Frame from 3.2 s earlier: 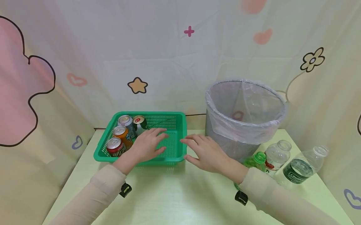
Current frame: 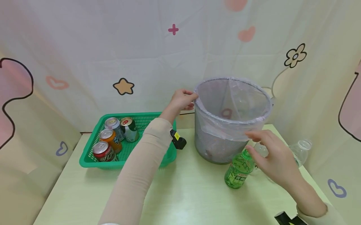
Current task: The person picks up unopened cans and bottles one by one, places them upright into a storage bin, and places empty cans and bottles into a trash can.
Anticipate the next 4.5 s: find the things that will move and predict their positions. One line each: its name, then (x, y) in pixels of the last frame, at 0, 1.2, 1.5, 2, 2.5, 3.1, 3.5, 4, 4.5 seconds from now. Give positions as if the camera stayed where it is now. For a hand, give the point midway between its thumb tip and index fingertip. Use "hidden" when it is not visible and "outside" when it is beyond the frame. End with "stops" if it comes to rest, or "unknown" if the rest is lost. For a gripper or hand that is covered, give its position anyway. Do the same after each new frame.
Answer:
right hand: (244, 139) (269, 144) (267, 148) (262, 151) (257, 154) (250, 158) (245, 161) (241, 161) (238, 161)

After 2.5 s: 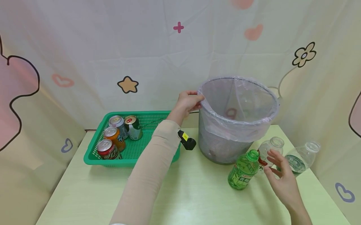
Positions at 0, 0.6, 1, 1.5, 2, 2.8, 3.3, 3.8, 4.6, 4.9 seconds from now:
green plastic bottle: (244, 171) (244, 171) (244, 171) (243, 171) (243, 170) (243, 168) (244, 167) (249, 168) (263, 159) (265, 153)
right hand: (263, 156) (255, 159) (249, 162) (245, 162) (243, 162) (242, 161) (244, 161) (250, 161) (262, 154) (265, 150)

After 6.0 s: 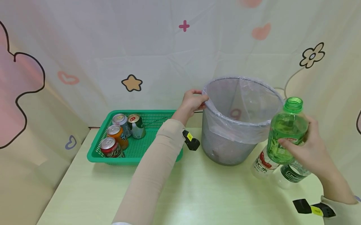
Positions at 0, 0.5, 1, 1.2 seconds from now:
green plastic bottle: (287, 133) (295, 122) (296, 103) (294, 99)
right hand: (282, 128) (287, 115) (286, 99) (283, 94)

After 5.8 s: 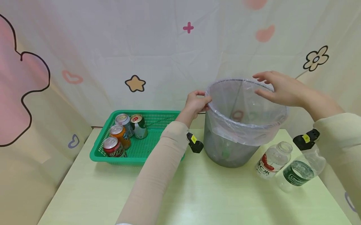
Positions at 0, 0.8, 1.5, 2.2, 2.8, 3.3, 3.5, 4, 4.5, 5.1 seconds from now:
right hand: (250, 86) (271, 96) (282, 102) (303, 108) (316, 123) (323, 134) (323, 138) (318, 147) (311, 156) (303, 162)

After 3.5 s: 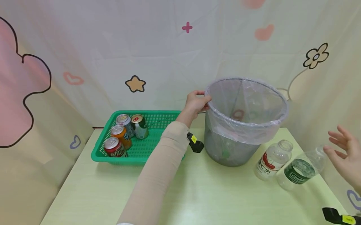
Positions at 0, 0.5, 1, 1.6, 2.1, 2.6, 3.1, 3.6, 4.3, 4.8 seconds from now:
clear bottle with dark green label: (301, 169) (301, 169) (301, 169) (301, 169) (301, 169) (301, 168) (302, 168) (304, 166) (315, 152) (322, 140)
right hand: (323, 135) (319, 146) (312, 155) (304, 161) (301, 163) (300, 163) (297, 163) (300, 160) (308, 146) (314, 134)

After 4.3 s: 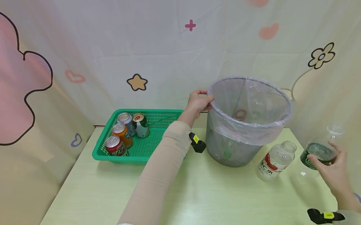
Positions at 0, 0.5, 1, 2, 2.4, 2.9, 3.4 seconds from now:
clear bottle with dark green label: (319, 154) (326, 142) (330, 126) (323, 103) (316, 92) (305, 80) (293, 71)
right hand: (312, 148) (318, 136) (322, 123) (315, 99) (306, 89) (294, 82) (284, 75)

